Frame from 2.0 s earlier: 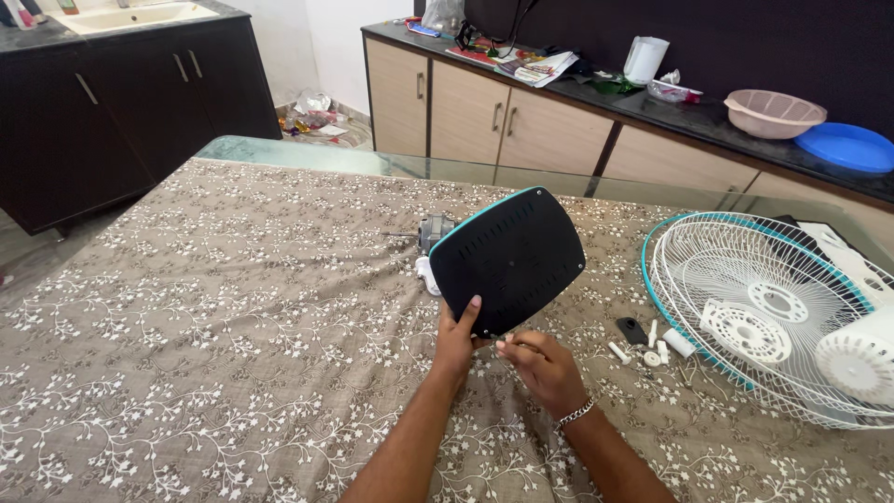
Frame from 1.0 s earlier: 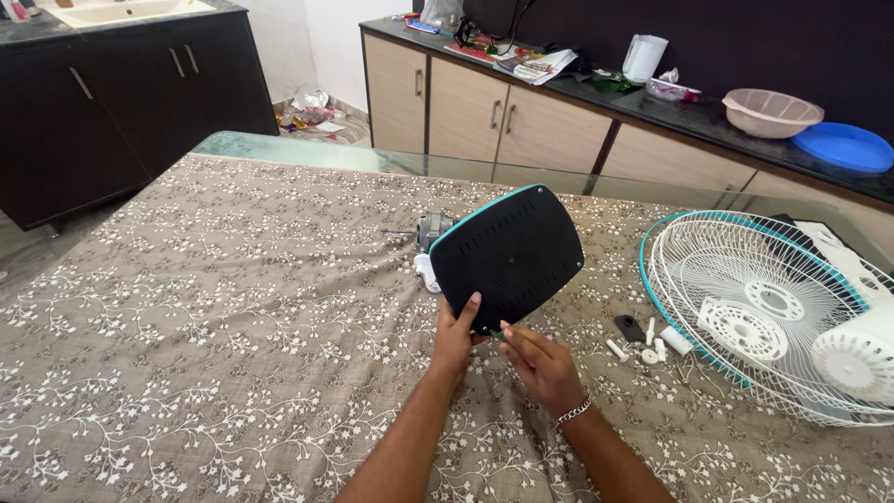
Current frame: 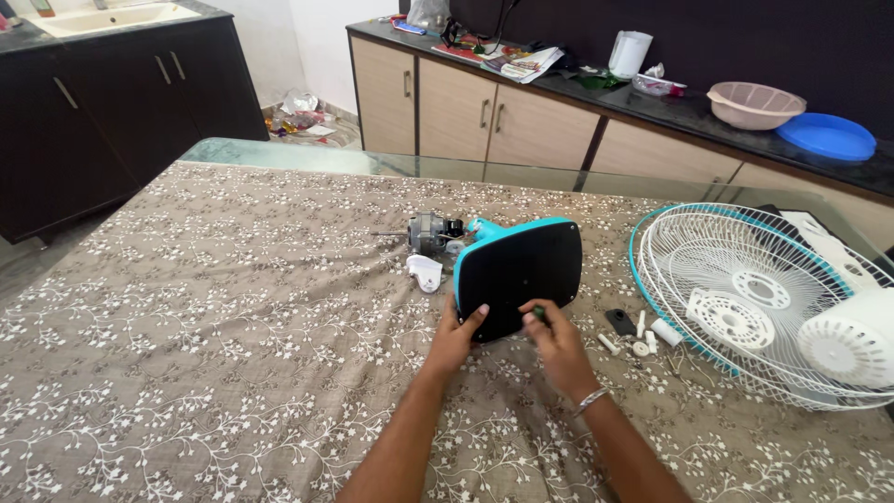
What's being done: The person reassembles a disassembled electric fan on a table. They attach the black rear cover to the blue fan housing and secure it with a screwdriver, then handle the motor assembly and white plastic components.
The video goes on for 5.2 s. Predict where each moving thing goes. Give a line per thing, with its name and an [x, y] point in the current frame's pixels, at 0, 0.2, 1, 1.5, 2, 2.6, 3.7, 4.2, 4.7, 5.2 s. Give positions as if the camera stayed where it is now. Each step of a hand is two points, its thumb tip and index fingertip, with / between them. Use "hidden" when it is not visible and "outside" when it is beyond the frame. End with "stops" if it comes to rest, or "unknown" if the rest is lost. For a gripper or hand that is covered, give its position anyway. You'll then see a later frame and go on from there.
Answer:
green screwdriver: [536, 314] [578, 332] [617, 359] [534, 318] [473, 277] [470, 276] [491, 318] [488, 331] [493, 305] [480, 296]
left hand: [484, 304]/[470, 284] [479, 304]/[467, 279] [454, 286]/[435, 264] [456, 273]/[448, 245] [444, 280]/[439, 252] [445, 283]/[440, 254] [456, 270]/[457, 253] [462, 268]/[460, 252] [459, 269]/[457, 253] [459, 271]/[451, 260]
right hand: [525, 319]/[520, 314] [561, 337]/[564, 339] [602, 369]/[611, 368] [516, 321]/[511, 318] [455, 278]/[455, 276] [451, 274]/[453, 274] [485, 320]/[472, 325] [474, 333]/[472, 332] [494, 313]/[491, 297] [469, 303]/[478, 290]

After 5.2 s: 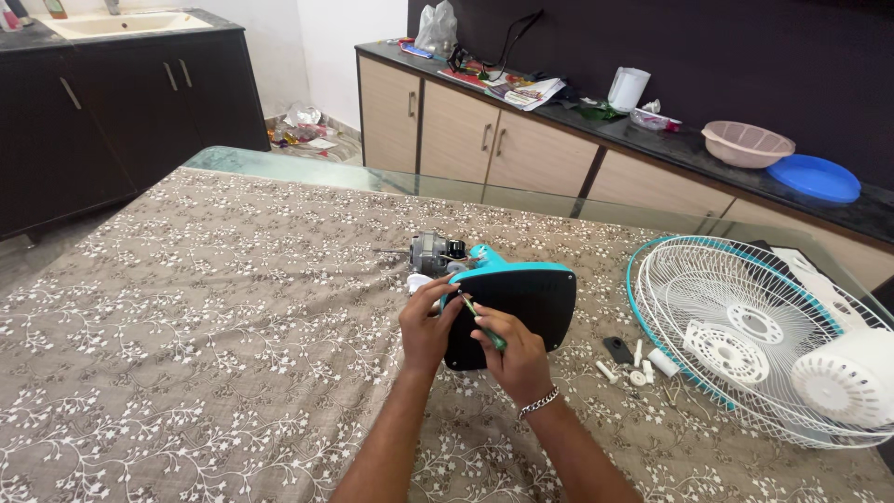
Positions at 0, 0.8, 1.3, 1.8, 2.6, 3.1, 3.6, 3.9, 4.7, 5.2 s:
green screwdriver: [483, 324] [467, 303] [458, 307] [458, 306] [455, 306] [462, 306] [464, 306] [468, 312] [469, 313] [461, 301]
right hand: [472, 330]/[482, 317] [471, 326]/[466, 316] [453, 328]/[454, 318] [453, 329]/[454, 317] [463, 331]/[452, 319] [468, 323]/[464, 301] [470, 322]/[475, 306] [474, 326]/[475, 293] [463, 325]/[467, 317] [468, 322]/[462, 311]

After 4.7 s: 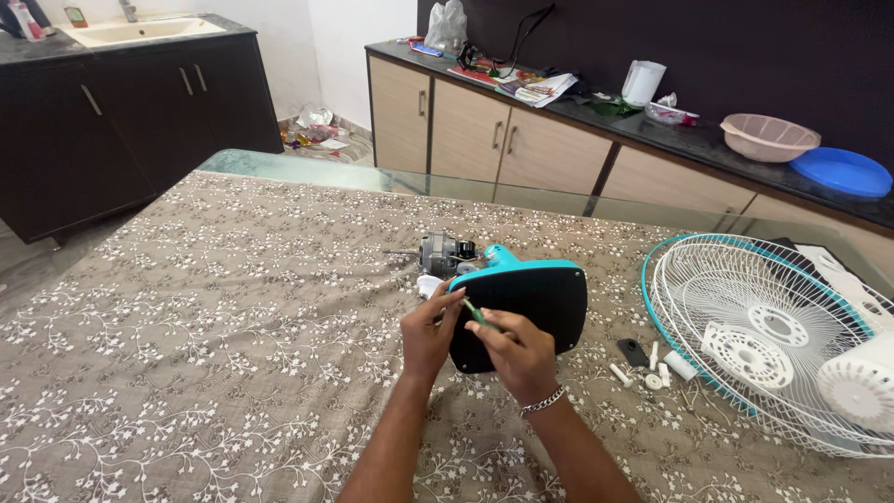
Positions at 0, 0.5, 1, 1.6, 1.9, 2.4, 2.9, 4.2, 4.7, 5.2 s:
teal fan base with black cover: [520, 305] [519, 307] [519, 306] [519, 311] [521, 314] [531, 329] [535, 350] [527, 368] [536, 369] [530, 377]
green screwdriver: [479, 316] [471, 304] [470, 306] [522, 314] [613, 316] [600, 366] hidden hidden hidden hidden
left hand: [458, 300]/[460, 287] [461, 300]/[450, 279] [461, 300]/[452, 278] [473, 309]/[452, 278] [487, 333]/[474, 304] [496, 349]/[486, 304] [466, 329]/[476, 341] [451, 308]/[427, 279] [470, 288]/[472, 277] [462, 297]/[464, 289]
right hand: [473, 328]/[476, 320] [478, 325]/[471, 315] [468, 327]/[475, 322] [519, 307]/[533, 290] [604, 313]/[603, 306] [582, 359]/[599, 336] [569, 354]/[600, 318] [609, 339]/[578, 334] [622, 342]/[586, 330] [617, 345]/[581, 338]

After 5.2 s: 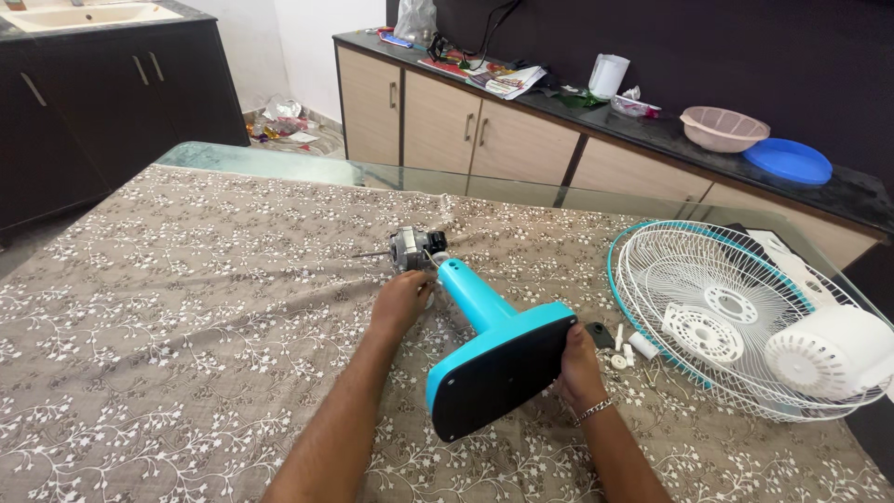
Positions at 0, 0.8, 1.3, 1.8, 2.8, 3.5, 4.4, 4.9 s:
teal fan base with black cover: [499, 359] [486, 344] [452, 355] [350, 355] [283, 327] [283, 327] [292, 276] [331, 250]
left hand: [432, 285]/[434, 277] [422, 287]/[408, 271] [375, 303]/[408, 304] [282, 300]/[293, 293] [213, 223]/[202, 227] [434, 284]/[392, 229] [376, 297]/[405, 267] [417, 298]/[387, 238]
right hand: [580, 325]/[547, 321] [564, 317]/[542, 326] [537, 330]/[519, 320] [472, 362]/[467, 364] [483, 356]/[482, 355] [480, 369]/[484, 369] [477, 376]/[481, 374] [477, 375]/[483, 374]

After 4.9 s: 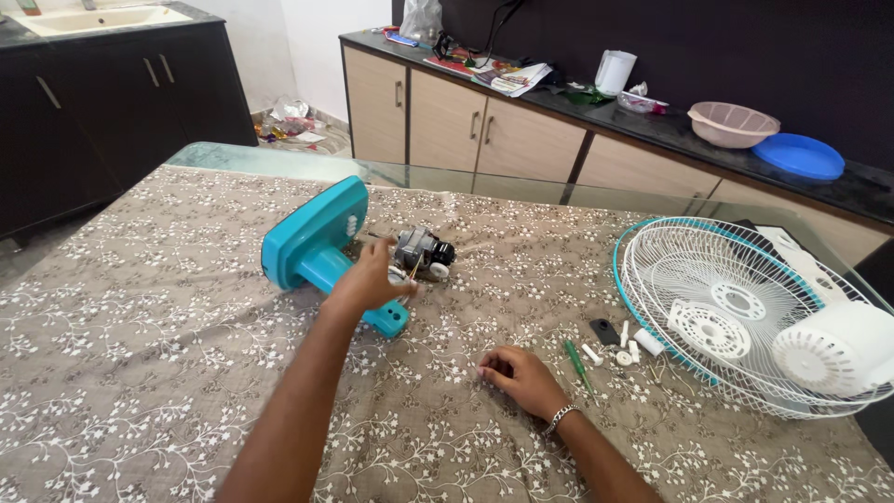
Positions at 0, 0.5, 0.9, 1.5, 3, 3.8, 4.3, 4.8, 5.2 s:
fan motor with white bracket: [422, 251] [431, 249] [429, 246] [440, 264] [477, 327] [483, 322] [475, 318] [469, 321] [469, 324]
left hand: [419, 295]/[390, 237] [432, 276]/[397, 228] [413, 268]/[399, 251] [416, 276]/[415, 257] [449, 380]/[461, 335] [484, 335]/[466, 313] [477, 359]/[452, 318] [418, 303]/[417, 297] [400, 343]/[410, 298]
right hand: [479, 373]/[485, 372] [481, 371]/[487, 370] [482, 371]/[488, 370] [486, 352]/[490, 346] [499, 319]/[498, 311] [512, 320]/[505, 299] [503, 324]/[503, 303] stops

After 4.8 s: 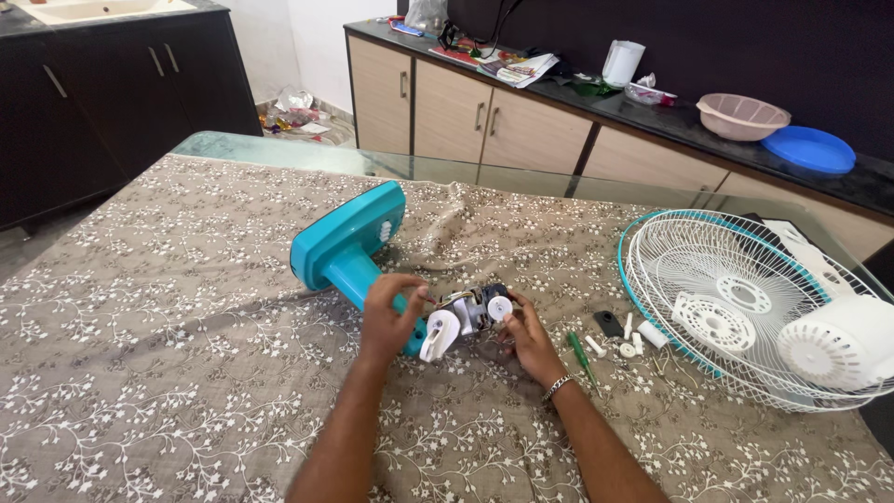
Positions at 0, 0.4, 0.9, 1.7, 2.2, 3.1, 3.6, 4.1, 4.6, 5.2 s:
left hand: [425, 291]/[425, 286] [408, 331]/[418, 287] [435, 343]/[453, 305] [478, 327]/[467, 301] [481, 356]/[472, 326] [467, 371]/[467, 360] [475, 344]/[476, 340] [479, 328]/[486, 315] [474, 325]/[482, 313] [483, 339]/[511, 287]
right hand: [507, 317]/[508, 295] [507, 318]/[507, 297] [505, 315]/[507, 297] [494, 327]/[508, 298] [482, 335]/[498, 306] [489, 332]/[509, 301] [490, 333]/[498, 304] [493, 332]/[502, 313] stops

